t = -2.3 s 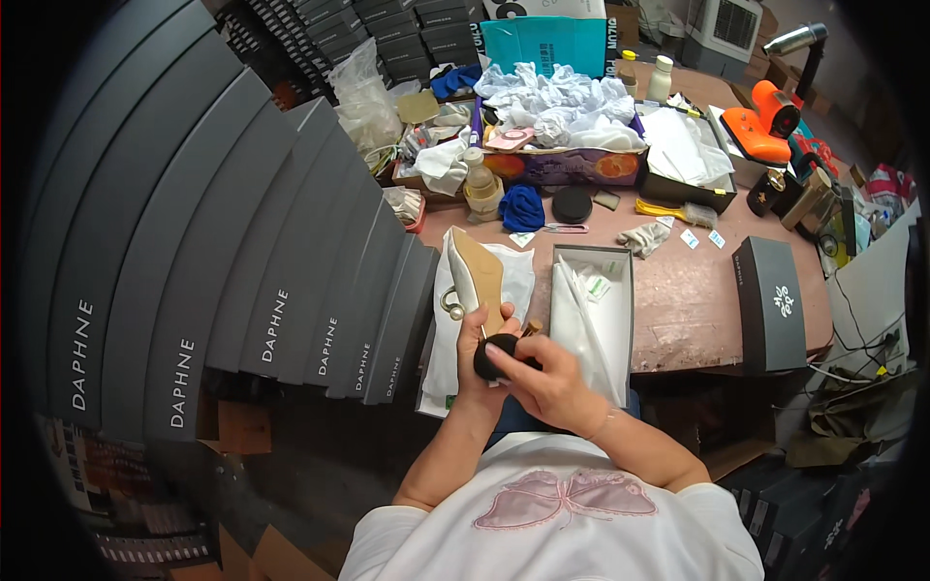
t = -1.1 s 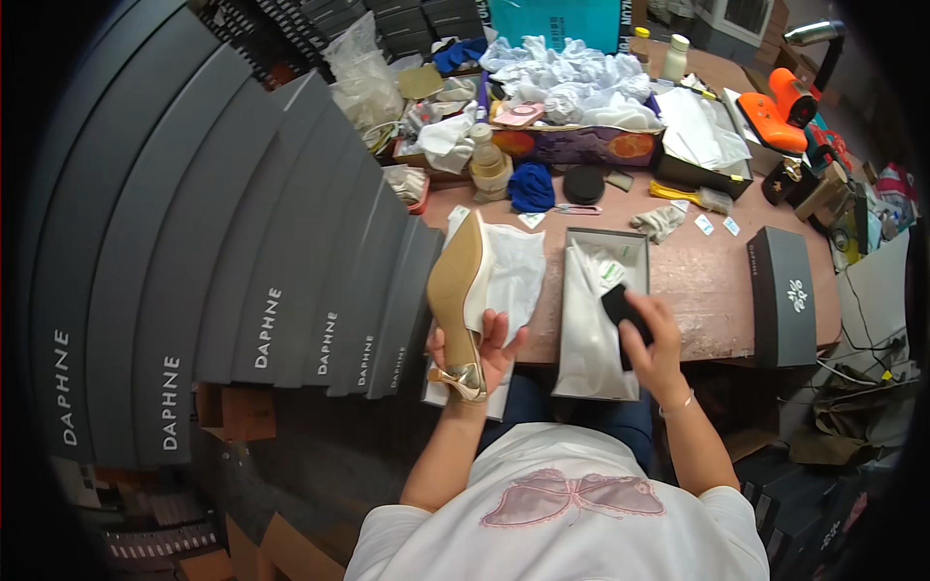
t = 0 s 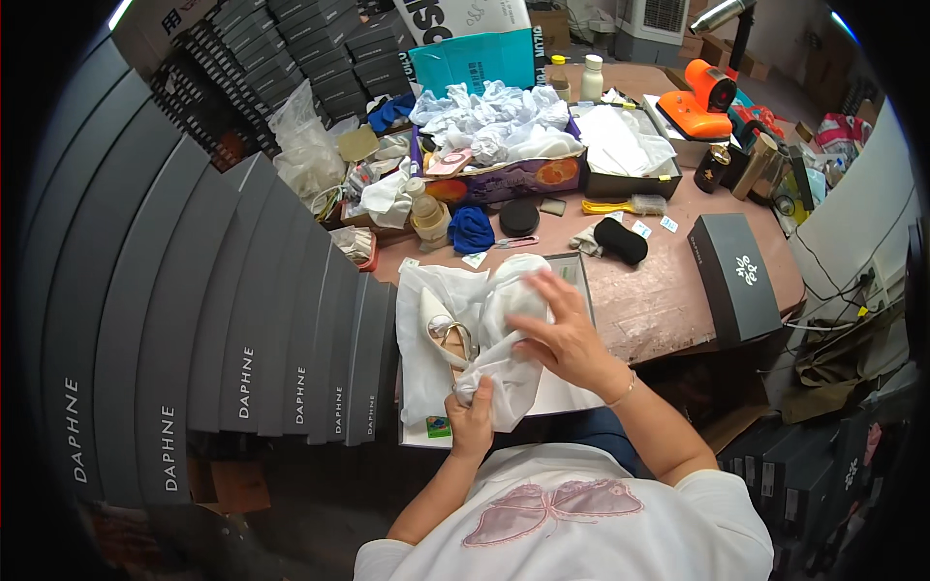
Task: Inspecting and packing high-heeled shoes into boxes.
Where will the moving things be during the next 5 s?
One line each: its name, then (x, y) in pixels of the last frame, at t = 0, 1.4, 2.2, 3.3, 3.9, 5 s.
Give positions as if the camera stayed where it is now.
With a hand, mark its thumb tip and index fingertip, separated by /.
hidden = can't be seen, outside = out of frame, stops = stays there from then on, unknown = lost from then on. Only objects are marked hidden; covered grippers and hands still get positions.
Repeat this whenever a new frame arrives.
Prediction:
white slingback high-heeled shoe: hidden (641, 254) (517, 411) (487, 401) (502, 409) (495, 412)
white fabric shoe bag: (507, 337) (553, 319) (551, 328) stops
crumpled paper stuffing ball: hidden (651, 267) (517, 402) (564, 312) stops
left hand: (485, 379)/(487, 364) (583, 354)/(582, 335) (526, 435)/(512, 397) (451, 358)/(465, 351) (476, 366)/(490, 351) (474, 366)/(496, 356)
right hand: (522, 342)/(520, 313) (670, 292)/(664, 292) (532, 414)/(531, 394) (459, 427)/(475, 392) (500, 425)/(503, 406) (497, 463)/(500, 420)

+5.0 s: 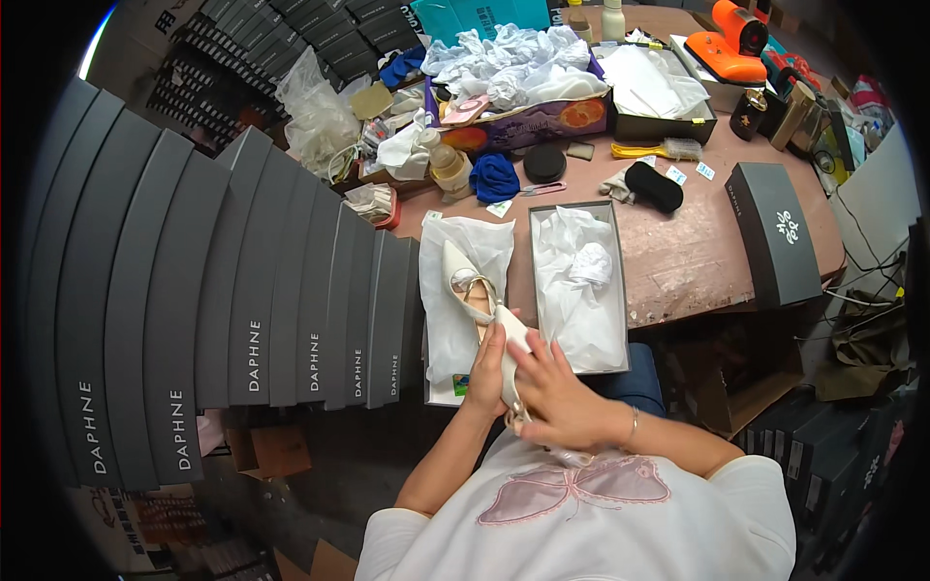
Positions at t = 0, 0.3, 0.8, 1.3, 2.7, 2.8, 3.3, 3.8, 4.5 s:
white slingback high-heeled shoe: (516, 375) (530, 380) (525, 392) (532, 363) (540, 357) (529, 356) (522, 346) (468, 337) (469, 331)
left hand: (493, 326)/(518, 314) (502, 329)/(527, 318) (496, 347)/(512, 332) (536, 382)/(533, 360) (546, 386)/(518, 341) (539, 382)/(515, 339) (529, 365)/(511, 330) (461, 323)/(504, 297) (467, 321)/(501, 298)
right hand: (515, 430)/(522, 382) (528, 449)/(529, 395) (539, 447)/(521, 419) (592, 268)/(587, 258) (546, 367)/(538, 355) (536, 356)/(533, 346) (518, 327)/(501, 275) (532, 413)/(524, 387) (530, 407)/(522, 373)

